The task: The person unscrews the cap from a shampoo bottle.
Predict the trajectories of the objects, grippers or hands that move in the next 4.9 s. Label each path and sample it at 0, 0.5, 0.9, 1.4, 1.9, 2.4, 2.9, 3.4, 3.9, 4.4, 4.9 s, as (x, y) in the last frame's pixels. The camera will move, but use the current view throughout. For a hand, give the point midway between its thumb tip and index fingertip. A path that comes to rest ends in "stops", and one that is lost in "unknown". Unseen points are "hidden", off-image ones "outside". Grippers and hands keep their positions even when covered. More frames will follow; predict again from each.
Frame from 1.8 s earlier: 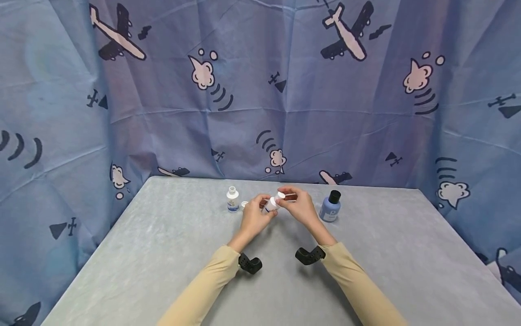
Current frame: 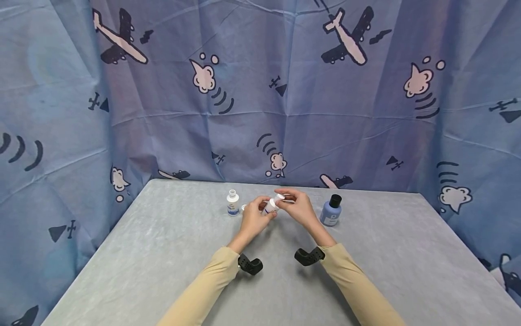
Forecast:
right hand: (284, 196) (285, 196) (288, 197) (290, 200) (287, 198) (288, 199) (289, 197) (288, 196) (292, 197) (294, 198) (294, 205)

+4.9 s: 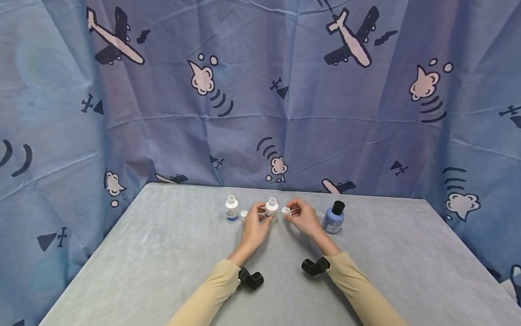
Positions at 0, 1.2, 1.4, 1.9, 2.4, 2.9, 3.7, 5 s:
left hand: (277, 210) (287, 230) (293, 232) (312, 233) (326, 224) (334, 218) stops
right hand: (295, 210) (304, 217) (315, 219) (341, 222) (356, 218) (358, 211) (349, 208) (342, 206)

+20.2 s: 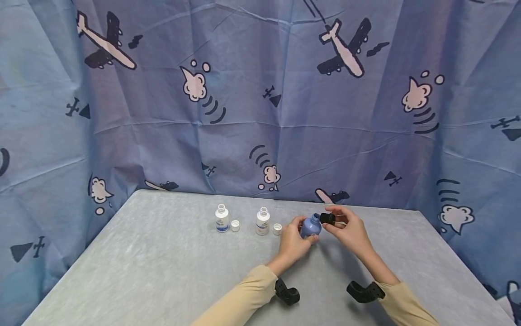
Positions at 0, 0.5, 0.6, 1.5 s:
black bottle cap: (327, 218) (334, 220) (334, 221) (328, 232)
left hand: (322, 226) (319, 227) (318, 227) (304, 234)
right hand: (333, 215) (337, 218) (337, 219) (334, 229)

